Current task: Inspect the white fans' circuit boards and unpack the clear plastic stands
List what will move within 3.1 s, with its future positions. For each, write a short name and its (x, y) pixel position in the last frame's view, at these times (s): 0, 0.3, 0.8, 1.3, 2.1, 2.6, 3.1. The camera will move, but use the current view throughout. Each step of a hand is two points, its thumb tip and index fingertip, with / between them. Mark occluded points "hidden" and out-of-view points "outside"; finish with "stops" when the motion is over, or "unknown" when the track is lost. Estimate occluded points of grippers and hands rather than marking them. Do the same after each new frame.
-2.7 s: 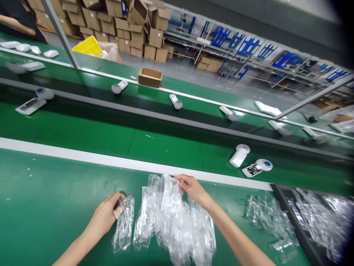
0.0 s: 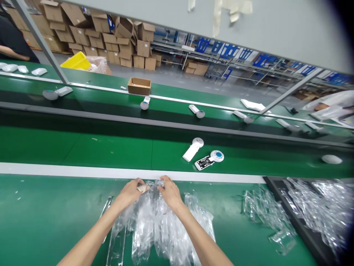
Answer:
bunch of clear plastic bags: (138, 214) (138, 214) (87, 255) (74, 265) (136, 227) (137, 229) hidden
left hand: (148, 187)/(144, 186) (151, 185)/(146, 189) (108, 213)/(107, 215) (83, 240)/(82, 250) (147, 197)/(149, 195) (146, 198)/(147, 199) unknown
right hand: (160, 187)/(160, 178) (164, 182)/(161, 184) (141, 210)/(134, 216) (117, 225)/(105, 233) (163, 205)/(161, 201) (168, 200)/(162, 205) (173, 209)/(170, 216)

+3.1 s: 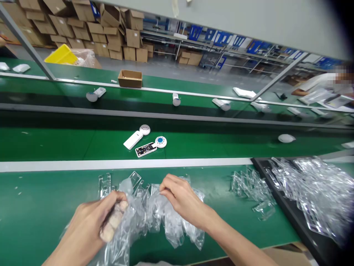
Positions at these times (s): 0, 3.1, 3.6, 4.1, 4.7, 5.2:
white handheld fan with blue hub: (151, 146) (151, 146) (151, 146) (60, 140) outside (43, 167)
white handheld fan with blue hub: (137, 137) (137, 137) (74, 131) (65, 155) (46, 204) (46, 204)
clear plastic stand: hidden (102, 186) (93, 156) (86, 134) outside (77, 171)
right hand: (164, 187)/(161, 193) (108, 186)/(104, 185) unknown

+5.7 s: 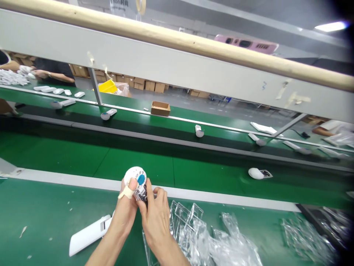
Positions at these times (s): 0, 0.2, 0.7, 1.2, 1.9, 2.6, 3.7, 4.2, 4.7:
white handheld fan with blue hub: (139, 188) (138, 186) (142, 203) (150, 171) (111, 162) stops
white handheld fan with blue hub: (97, 231) (97, 231) (97, 231) (97, 231) (106, 224) (140, 211) (159, 175) (122, 171) (122, 171)
white handheld fan with blue hub: (260, 174) (260, 174) (260, 174) (260, 174) (260, 174) (260, 174) (260, 174) (260, 174) (222, 161)
clear plastic stand: (144, 194) (143, 194) (175, 201) (166, 178) (118, 168) stops
clear plastic stand: hidden hidden hidden hidden (197, 206) (155, 233) (177, 184) (125, 179) (125, 179)
clear plastic stand: hidden hidden hidden hidden hidden hidden hidden (224, 209) (257, 207)
left hand: (134, 176)/(138, 172) (131, 175)/(137, 171) (151, 194)/(146, 185) (150, 168)/(148, 167) (129, 214)/(126, 200) (125, 189)/(132, 181) (147, 168)/(146, 170) (171, 163)/(166, 160) (201, 162)/(192, 158)
right hand: (141, 199)/(148, 179) (142, 200)/(147, 178) (171, 185)/(160, 187) (184, 194)/(175, 189) (198, 217)/(188, 202) (140, 228)/(145, 198) (181, 196)/(178, 198) (198, 215)/(196, 215) (235, 222)/(226, 216)

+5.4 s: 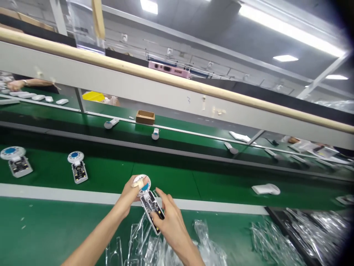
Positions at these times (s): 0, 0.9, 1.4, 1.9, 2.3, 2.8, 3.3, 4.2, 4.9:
white handheld fan with blue hub: (148, 201) (142, 217) (180, 225) (138, 189) (125, 177) stops
clear plastic stand: (157, 203) (153, 223) (184, 220) (141, 192) (126, 183) stops
clear plastic stands, small stack: hidden hidden hidden hidden (146, 236) (125, 235) (89, 265) outside outside
left hand: (149, 177)/(146, 179) (151, 203)/(150, 196) (156, 215)/(150, 202) unknown
right hand: (156, 212)/(155, 189) (153, 213)/(155, 193) (169, 195)/(157, 209) (170, 239)/(175, 223) (172, 234)/(168, 236) (179, 241)/(174, 244) (165, 256)/(158, 239) outside (173, 240)/(168, 250)

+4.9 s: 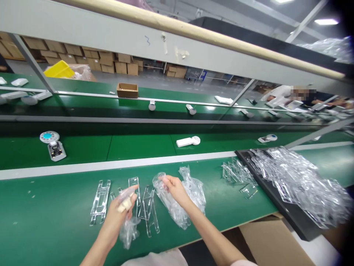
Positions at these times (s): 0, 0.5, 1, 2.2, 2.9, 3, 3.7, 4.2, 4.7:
bunch of clear plastic bags: (128, 222) (129, 210) (119, 224) (138, 219) (121, 205) (122, 202) (122, 220) (112, 221) (111, 224)
clear plastic bag: (170, 199) (137, 198) (142, 204) hidden hidden hidden hidden hidden hidden
clear plastic bag: hidden hidden hidden (170, 204) (170, 202) (170, 202) (170, 202) (163, 200) (160, 189)
left hand: (137, 194)/(137, 187) (131, 185)/(129, 185) (130, 202)/(122, 186) (146, 196)/(141, 181) (124, 185)/(118, 188) (121, 182)/(115, 185) (136, 189)/(134, 187) (126, 186)/(124, 186) (121, 194)/(119, 197)
right hand: (162, 180)/(159, 186) (144, 207)/(144, 193) (147, 196)/(146, 202) (168, 182)/(164, 186) (170, 177)/(169, 171) (170, 174)/(170, 168) (170, 186)/(164, 181) (168, 188)/(167, 190) (165, 183)/(163, 189)

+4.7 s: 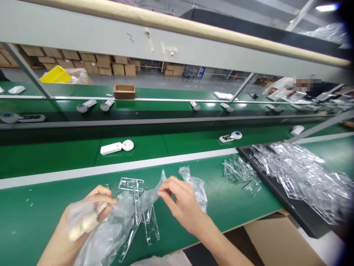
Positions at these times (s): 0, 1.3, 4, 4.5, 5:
white handheld fan with blue hub: (117, 147) (117, 147) (117, 147) outside (70, 166)
bunch of clear plastic bags: (105, 233) (129, 222) hidden hidden hidden
left hand: (114, 201)/(114, 203) (133, 194)/(134, 198) unknown
right hand: (161, 186)/(160, 192) (191, 168)/(187, 169) unknown

